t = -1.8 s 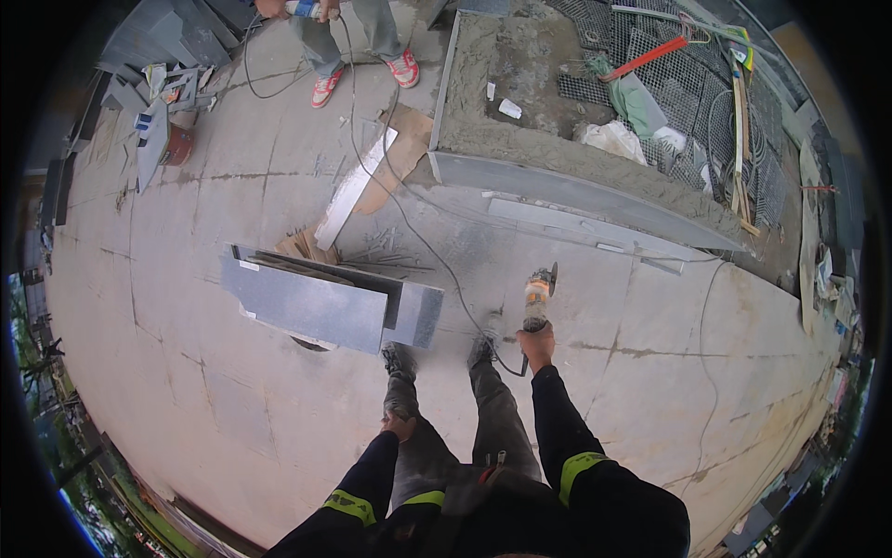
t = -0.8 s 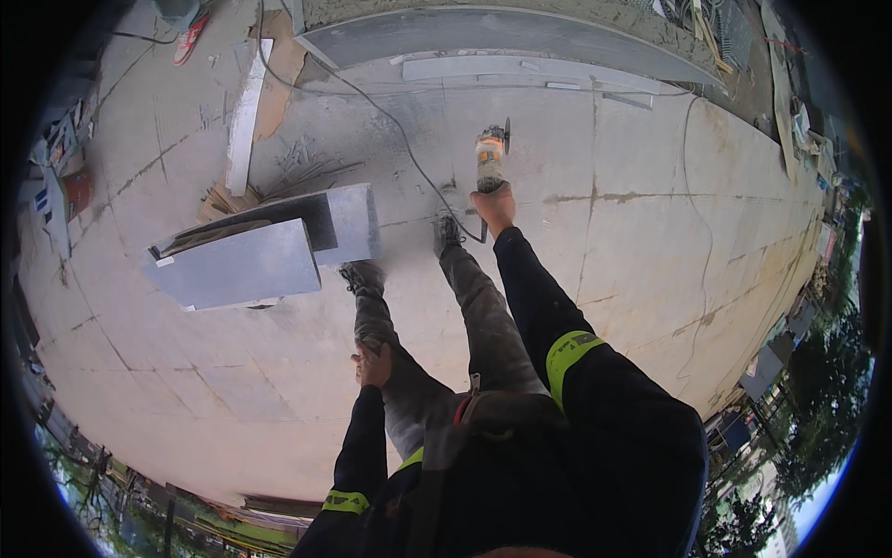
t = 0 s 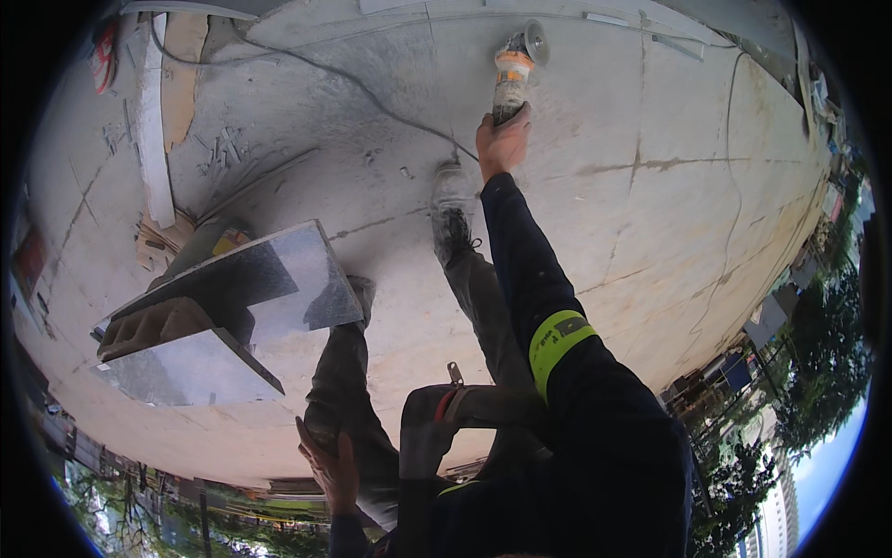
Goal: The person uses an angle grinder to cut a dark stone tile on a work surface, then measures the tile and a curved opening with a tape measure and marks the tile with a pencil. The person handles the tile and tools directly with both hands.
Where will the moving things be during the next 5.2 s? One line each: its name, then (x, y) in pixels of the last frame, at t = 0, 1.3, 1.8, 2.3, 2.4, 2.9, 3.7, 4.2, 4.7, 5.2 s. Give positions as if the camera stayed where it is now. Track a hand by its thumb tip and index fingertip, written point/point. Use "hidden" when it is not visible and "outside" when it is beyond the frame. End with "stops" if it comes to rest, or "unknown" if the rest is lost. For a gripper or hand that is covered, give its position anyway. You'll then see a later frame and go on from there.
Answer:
angle grinder: (514, 73) (497, 82) (497, 82) (497, 82) (497, 82) (497, 82) (497, 82) (497, 82) hidden hidden
dark stone tile with angled end: (188, 374) (188, 374) (175, 370) (167, 376) (166, 413) (415, 546) (829, 437) hidden hidden hidden
left hand: (343, 435)/(295, 417) (356, 429)/(311, 414) (137, 382)/(139, 377) (111, 370)/(120, 362) (106, 400)/(115, 390) (188, 507)/(204, 470) outside outside/(603, 499) outside/(613, 469) unknown
right hand: (491, 118)/(530, 105) (494, 181)/(506, 177) (265, 343)/(294, 318) (267, 338)/(290, 312) (250, 374)/(272, 346) (623, 446)/(602, 398) unknown

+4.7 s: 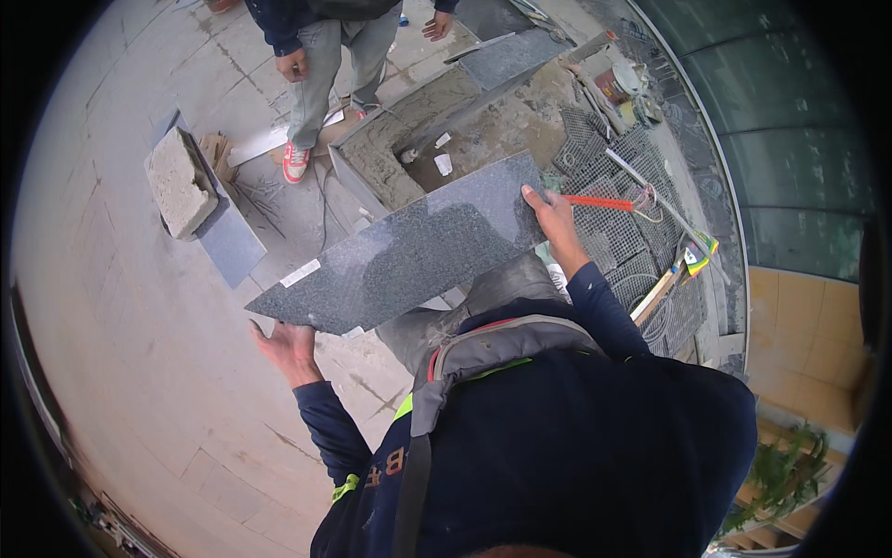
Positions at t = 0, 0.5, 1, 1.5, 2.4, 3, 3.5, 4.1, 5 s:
dark stone tile with angled end: (411, 254) (438, 194) (525, 76) (543, 89) (548, 72) (528, 76) (538, 66) (530, 59) (524, 59)
yellow and black tape measure: hidden (561, 39) (561, 39) (561, 39) (561, 39) (548, 25) (542, 105) (544, 91) (591, 153)
left hand: (252, 319)/(279, 292) (359, 303)/(352, 290) (433, 69)/(426, 74) (475, 75)/(471, 83) (501, 75)/(485, 83) (555, 28)/(547, 20) (541, 90)/(532, 96) (541, 81)/(536, 81) (587, 146)/(584, 147)
right hand: (525, 190)/(529, 197) (468, 128)/(468, 139) (576, 62)/(577, 72) (591, 88)/(593, 96) (576, 57)/(578, 65) (569, 47)/(572, 54) (569, 44)/(573, 46) (570, 46)/(571, 42) outside

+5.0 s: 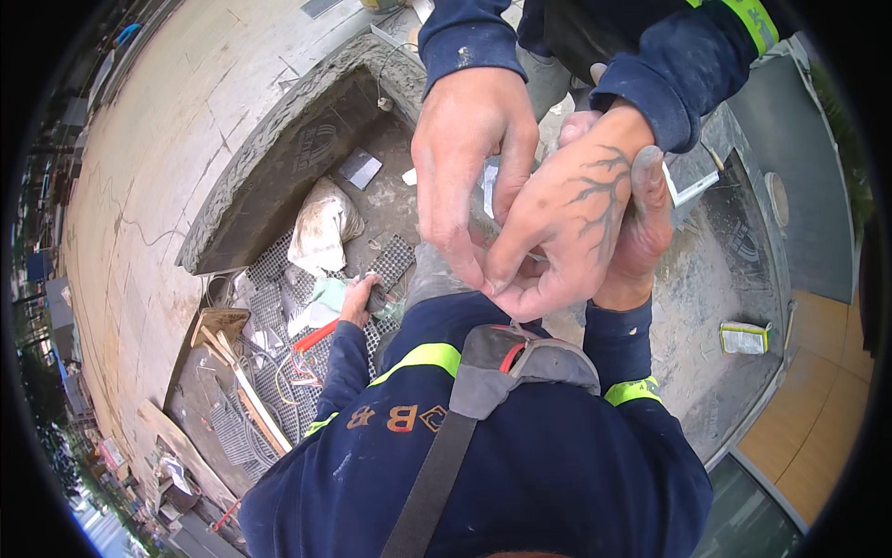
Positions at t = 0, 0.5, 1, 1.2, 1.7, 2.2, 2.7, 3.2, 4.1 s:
yellow and black tape measure: (372, 290) (348, 225) (393, 78) (390, 72) (327, 68) (250, 17) (285, 69) (302, 59) outside
power cord with blue and white plug: (385, 103) (385, 103) (385, 103) (402, 58) (374, 98) (283, 10) (323, 79) (311, 68) (306, 76)
left hand: (375, 276)/(375, 274) (345, 208)/(353, 211) (390, 64)/(385, 63) (385, 56)/(384, 60) (335, 50)/(334, 57) (256, 3)/(252, 9) (291, 54)/(285, 61) (298, 42)/(289, 42) (366, 10)/outside
right hand: (670, 150)/(586, 106) (681, 41)/(663, 44) (417, 16)/(476, 43) outside outside outside outside unknown

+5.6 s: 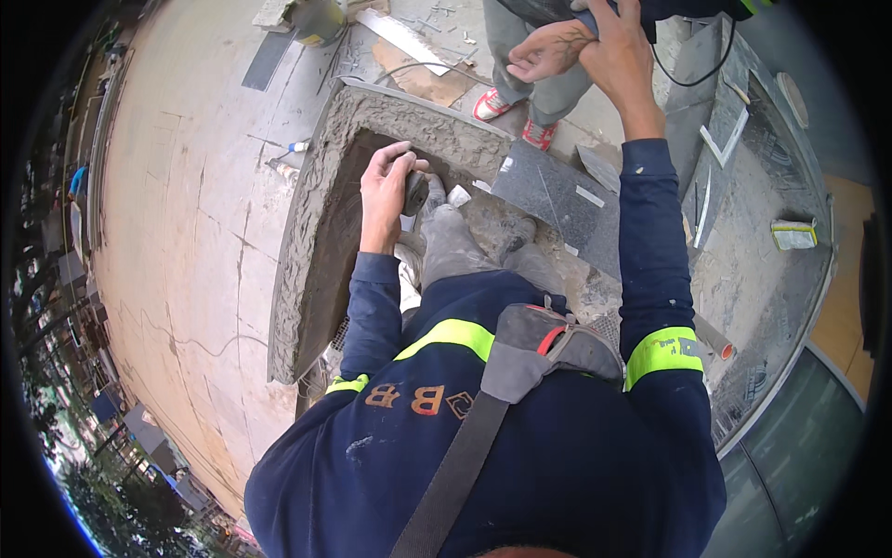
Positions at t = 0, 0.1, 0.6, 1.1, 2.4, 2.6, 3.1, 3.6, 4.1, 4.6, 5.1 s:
yellow and black tape measure: (414, 191) (415, 187) (397, 103) (414, 123) (425, 180) (431, 186) (416, 176) (408, 146) (427, 163) (439, 217) (438, 194)
left hand: (402, 158)/(401, 146) (407, 154)/(414, 147) (393, 84)/(407, 83) (371, 93)/(377, 79) (331, 85)/(327, 82) (342, 84)/(341, 85) (336, 87)/(340, 85) (345, 90)/(349, 92) (411, 150)/(419, 150) (429, 218)/(429, 218) (421, 185)/(419, 184)
right hand: (593, 32)/(585, 4) (587, 32)/(572, 3) (591, 55)/(601, 14) (402, 130)/(420, 116) (411, 184)/(431, 176) (416, 188)/(436, 181) (401, 178)/(421, 173) (390, 152)/(412, 138) (412, 159)/(438, 153) (434, 219)/(445, 204) (431, 215)/(445, 190)

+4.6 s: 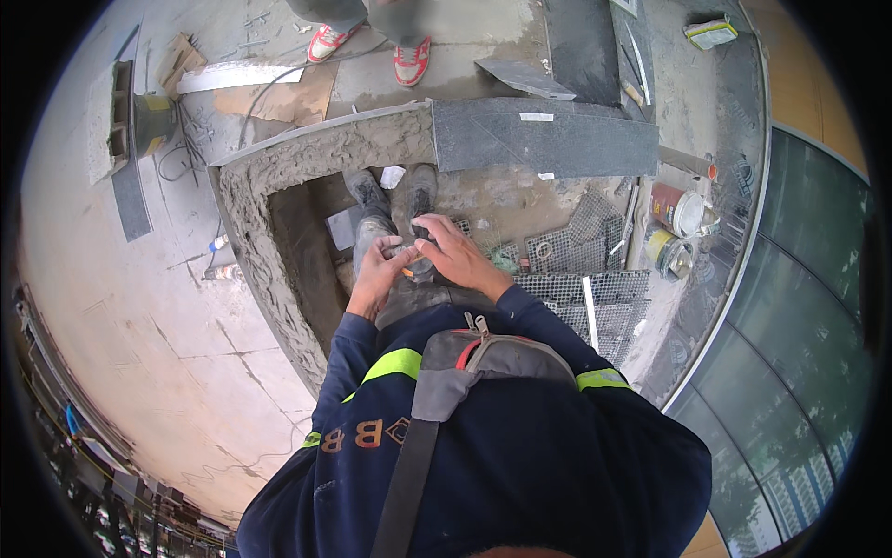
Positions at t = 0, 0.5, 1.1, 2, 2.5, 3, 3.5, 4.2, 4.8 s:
yellow and black tape measure: (420, 240) (405, 221) (382, 120) (459, 127) (453, 125) (458, 122) (454, 117) (460, 123) (460, 109)
left hand: (410, 247)/(406, 243) (383, 224)/(379, 223) (203, 237)/(202, 228) (207, 183)/(204, 184) (208, 176)/(205, 177) (213, 173)/(210, 173) (212, 176)/(211, 173) (204, 180)/(206, 177) (203, 180)/(206, 176)
right hand: (420, 250)/(418, 225) (412, 246)/(408, 210) (396, 126)/(380, 103) (472, 132)/(470, 126) (454, 130)/(455, 122) (459, 125)/(461, 119) (454, 121)/(456, 115) (448, 122)/(450, 114) (446, 107)/(452, 100)

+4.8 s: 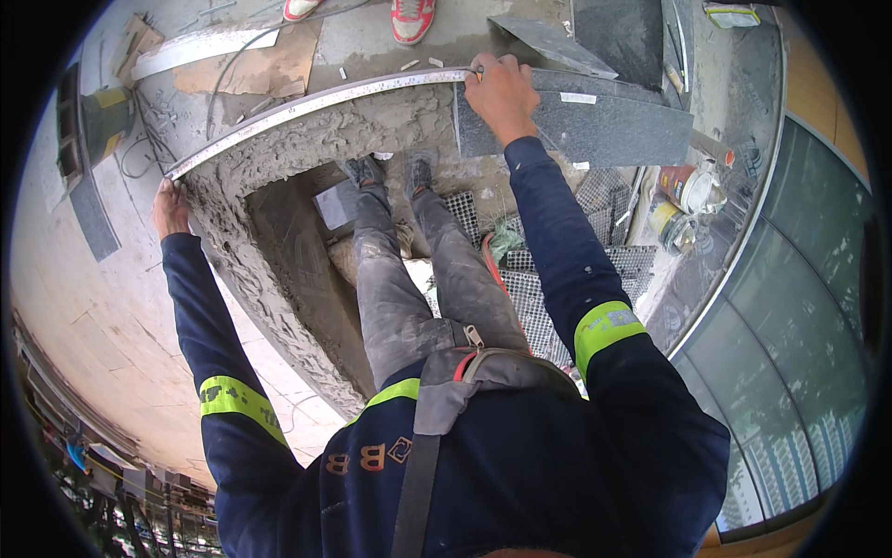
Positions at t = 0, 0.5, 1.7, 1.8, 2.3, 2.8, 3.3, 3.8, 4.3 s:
yellow and black tape measure: (481, 77) (477, 74) (489, 91) (485, 125) (508, 156) (508, 150) (499, 138) (498, 181) (483, 237)
left hand: (164, 183)/(167, 176) (170, 182)/(170, 176) (165, 199)/(165, 194) (169, 223)/(169, 217) (195, 228)/(195, 223) (192, 224)/(193, 219) (184, 234)/(186, 229) (193, 253)/(193, 245) (412, 219)/(413, 208)
right hand: (469, 76)/(476, 67) (471, 77)/(477, 67) (473, 95)/(478, 86) (477, 126)/(481, 115) (505, 152)/(504, 140) (500, 151)/(501, 141) (491, 142)/(492, 134) (503, 192)/(504, 184) (485, 246)/(489, 237)

